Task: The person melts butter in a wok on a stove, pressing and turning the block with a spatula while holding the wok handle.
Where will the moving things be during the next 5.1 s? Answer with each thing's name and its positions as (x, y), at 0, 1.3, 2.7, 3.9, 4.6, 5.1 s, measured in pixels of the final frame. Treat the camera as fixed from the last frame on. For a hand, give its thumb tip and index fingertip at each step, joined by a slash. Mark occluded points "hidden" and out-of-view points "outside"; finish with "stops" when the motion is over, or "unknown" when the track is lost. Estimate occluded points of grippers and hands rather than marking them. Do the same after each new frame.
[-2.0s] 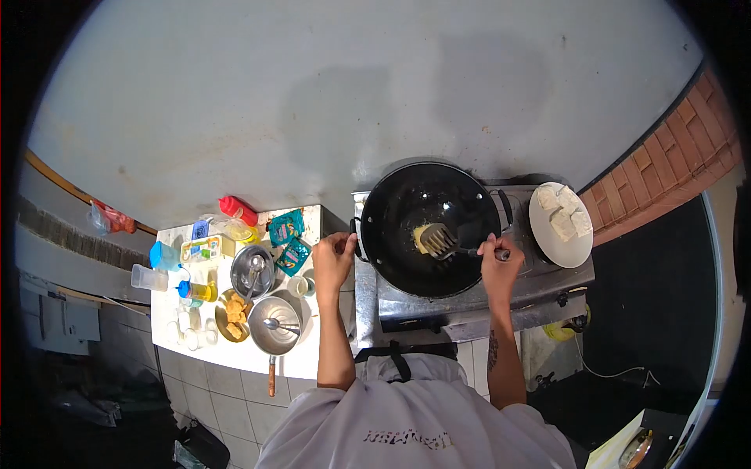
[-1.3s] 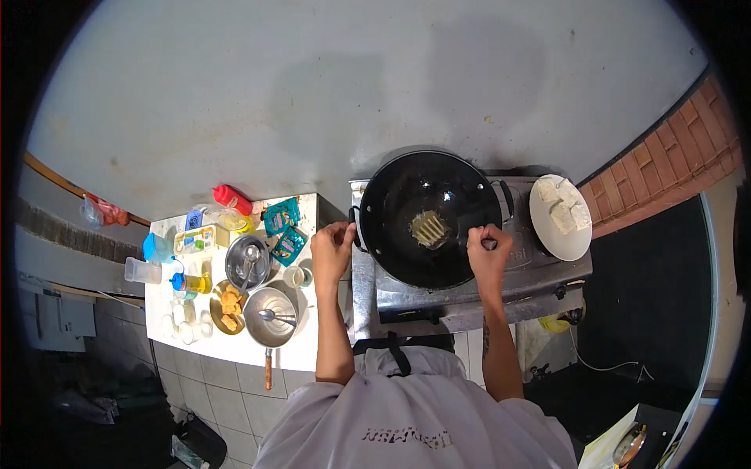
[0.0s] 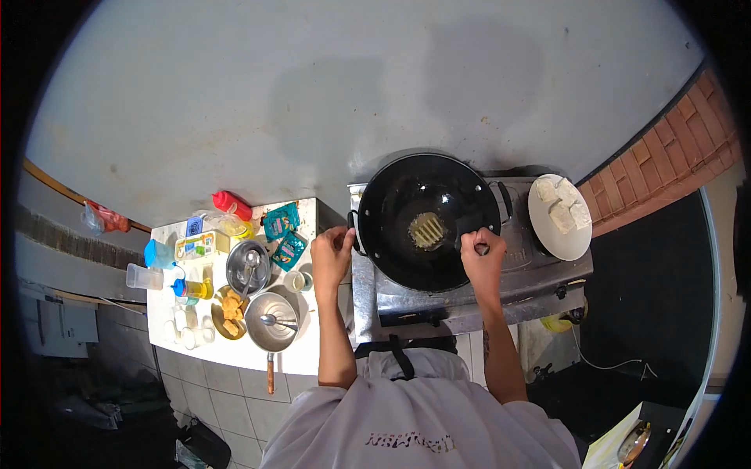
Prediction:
slotted spatula: (448, 239) (464, 228) (456, 233) (464, 237) (462, 239) (473, 230)
right hand: (468, 235)/(474, 249) (473, 221)/(479, 232) (464, 214)/(470, 223) (472, 213)/(480, 225) (474, 209)/(479, 222) (478, 201)/(488, 215)

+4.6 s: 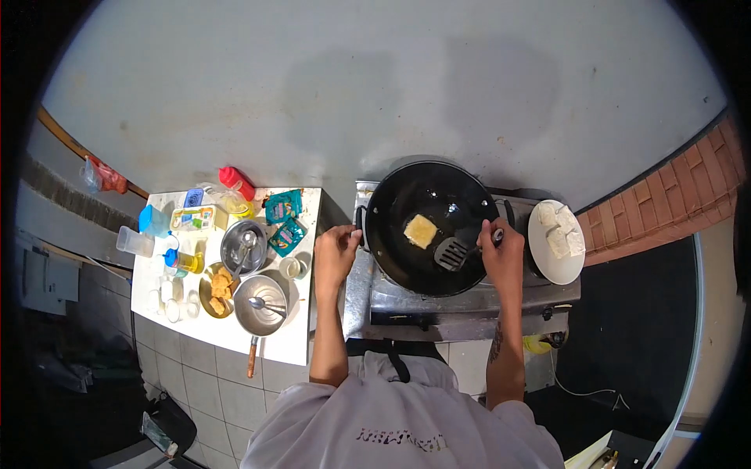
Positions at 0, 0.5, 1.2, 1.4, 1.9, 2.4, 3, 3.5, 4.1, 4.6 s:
slotted spatula: (468, 249) (479, 242) (492, 228) (483, 232) (471, 237) (477, 232) (469, 237) (476, 239) (475, 238) (479, 245)
right hand: (483, 222)/(486, 235) (487, 215)/(494, 230) (496, 208)/(503, 219) (487, 212)/(496, 223) (478, 216)/(485, 228) (487, 211)/(492, 224) (481, 214)/(488, 228) (489, 216)/(493, 229) stops

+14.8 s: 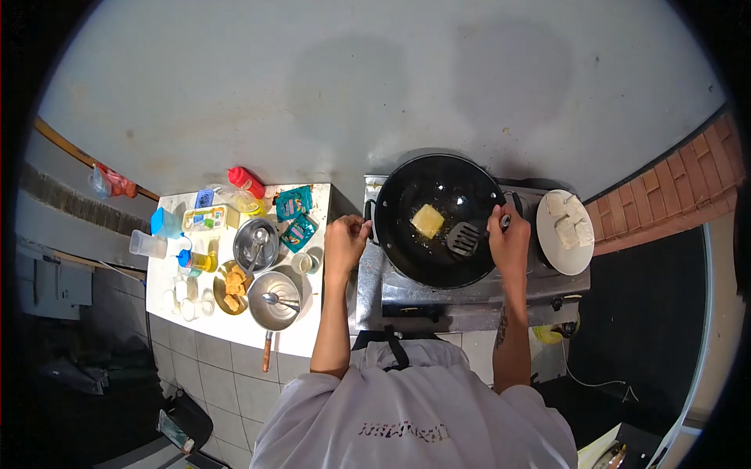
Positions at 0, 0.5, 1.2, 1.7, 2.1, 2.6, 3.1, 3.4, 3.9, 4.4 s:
slotted spatula: (479, 234) (458, 234) (466, 240) (469, 245) (485, 226) (482, 228) (478, 225) (476, 226) (476, 238) (470, 243)
yellow square block: (427, 220) (426, 221) (428, 223) (438, 231) (444, 228) stops
right hand: (494, 208)/(498, 222) (488, 214)/(484, 228) (500, 226)/(492, 239) (510, 237)/(500, 249) (513, 224)/(506, 236) (494, 227)/(499, 235) (486, 224)/(492, 231) (484, 226)/(489, 232) (493, 234)/(496, 238) (493, 240)/(494, 243)

